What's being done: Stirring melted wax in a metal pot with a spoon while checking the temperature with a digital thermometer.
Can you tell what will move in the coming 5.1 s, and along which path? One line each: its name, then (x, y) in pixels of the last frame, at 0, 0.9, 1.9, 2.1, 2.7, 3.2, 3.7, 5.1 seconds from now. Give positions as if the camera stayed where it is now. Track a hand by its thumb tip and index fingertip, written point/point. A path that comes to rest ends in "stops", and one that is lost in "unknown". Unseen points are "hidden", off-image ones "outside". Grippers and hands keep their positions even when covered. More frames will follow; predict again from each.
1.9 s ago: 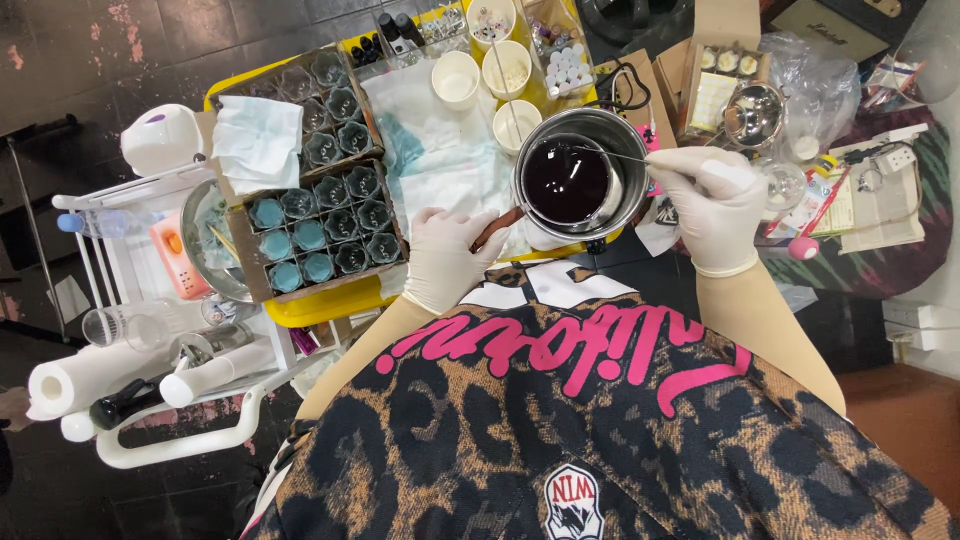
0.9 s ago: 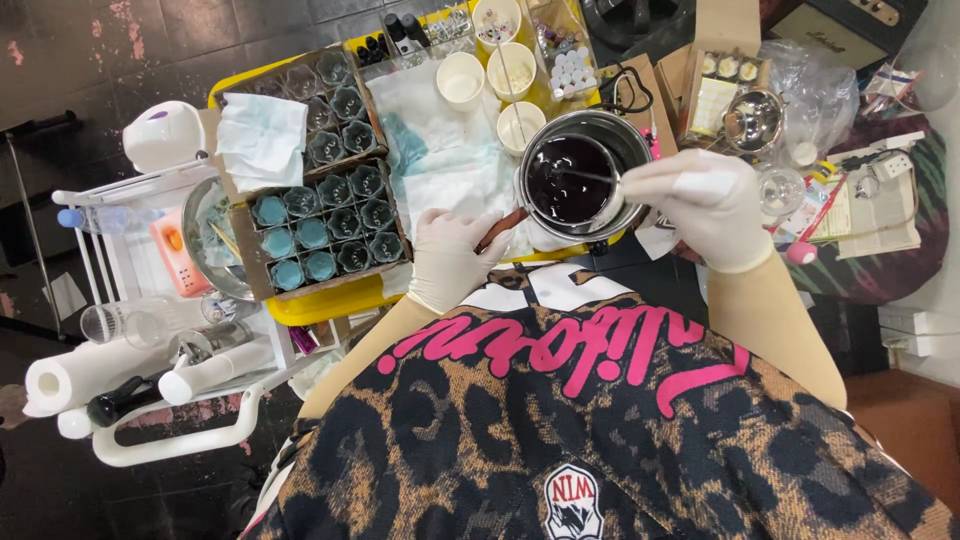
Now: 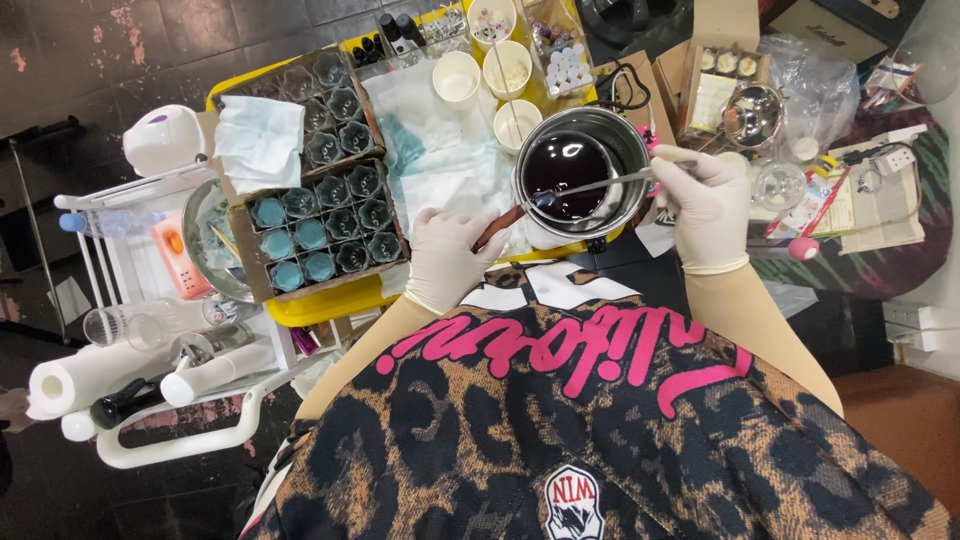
long metal stirring spoon: (612, 181) (600, 190) (599, 199) (592, 176) (603, 197) (579, 162) (593, 194) (612, 148)
right hand: (660, 165)/(654, 153) (627, 181)/(627, 167) (628, 189)/(626, 172) (625, 179)/(625, 164) (623, 191)/(619, 177) (600, 176)/(596, 165) (615, 192)/(612, 177) (660, 161)/(663, 149)

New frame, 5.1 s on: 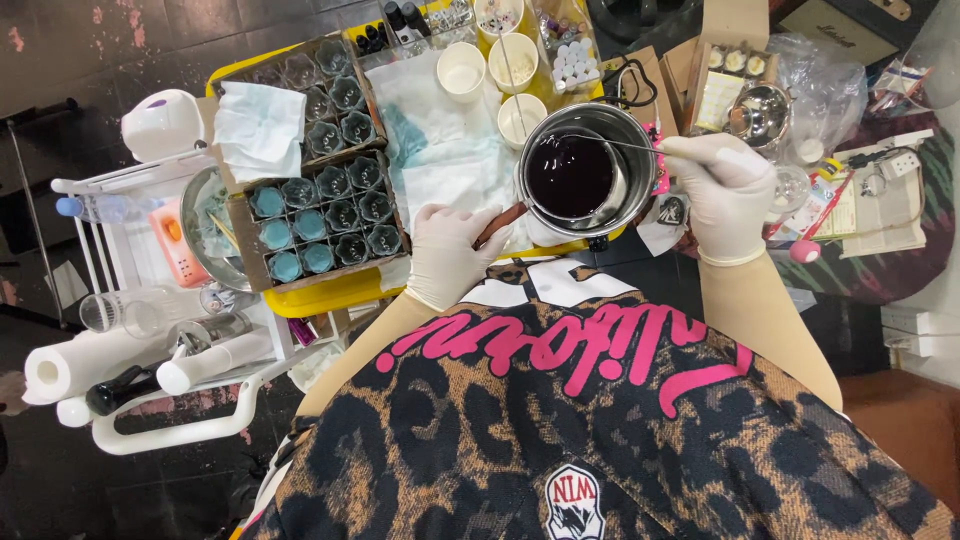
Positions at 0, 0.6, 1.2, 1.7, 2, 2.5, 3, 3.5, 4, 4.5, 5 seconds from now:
long metal stirring spoon: (618, 144) (612, 188) (615, 151) (551, 186) (598, 206) (621, 160) (627, 166) (630, 168) (634, 160) stops
right hand: (666, 158)/(670, 146) (644, 169)/(640, 154) (651, 165)/(654, 152) (589, 207)/(569, 202) (630, 211)/(609, 202) (648, 157)/(651, 142) (648, 156)/(654, 145) (647, 168)/(652, 153) (719, 163)/(708, 169) (592, 243)/(613, 237) (611, 235)/(598, 253)

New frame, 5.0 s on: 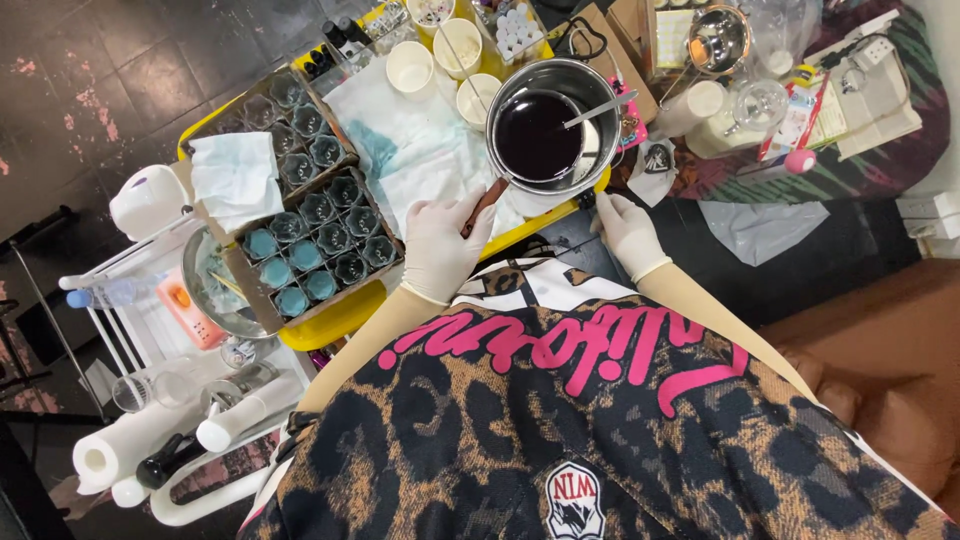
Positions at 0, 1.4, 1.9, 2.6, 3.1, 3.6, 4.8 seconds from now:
long metal stirring spoon: (597, 111) (597, 111) (597, 111) (597, 111) (597, 111) (597, 111) (615, 100)
left hand: (491, 213)/(487, 191) (498, 210)/(498, 193) (497, 210)/(498, 193) (489, 211)/(487, 203) (488, 211)/(487, 207) (491, 214)/(484, 221) (491, 206)/(484, 213)
right hand: (601, 195)/(593, 216) (584, 204)/(611, 200) (588, 205)/(605, 208) (585, 213)/(602, 216) (584, 215)/(599, 215) (586, 214)/(597, 211) (592, 210)/(605, 213)

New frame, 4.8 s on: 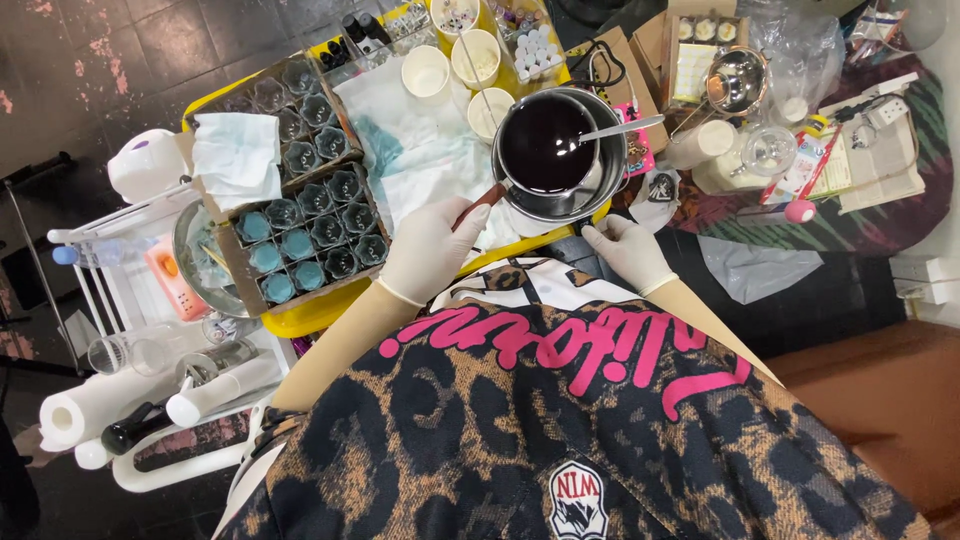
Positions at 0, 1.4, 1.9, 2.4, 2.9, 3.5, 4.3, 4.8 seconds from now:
small metal wax pot with wooden handle: (546, 143) (545, 133) (540, 131) (506, 119) (424, 134) (444, 172) (450, 177) (458, 180)
long metal stirring spoon: (619, 129) (623, 116) (616, 114) (586, 90) (481, 96) (486, 148) (486, 148) (489, 156)
left hand: (484, 212)/(477, 218) (479, 203)/(473, 207) (477, 203)/(472, 207) (445, 199)/(443, 208) (391, 219)/(393, 223) (421, 239)/(421, 242) (425, 243)/(424, 247) (431, 246)/(431, 250)
right hand: (586, 232)/(598, 236) (589, 231)/(598, 239) (588, 233)/(599, 238) (591, 228)/(600, 235) (592, 243)/(597, 243) (577, 264)/(588, 261) (513, 197)/(516, 174) (490, 156)/(493, 151)

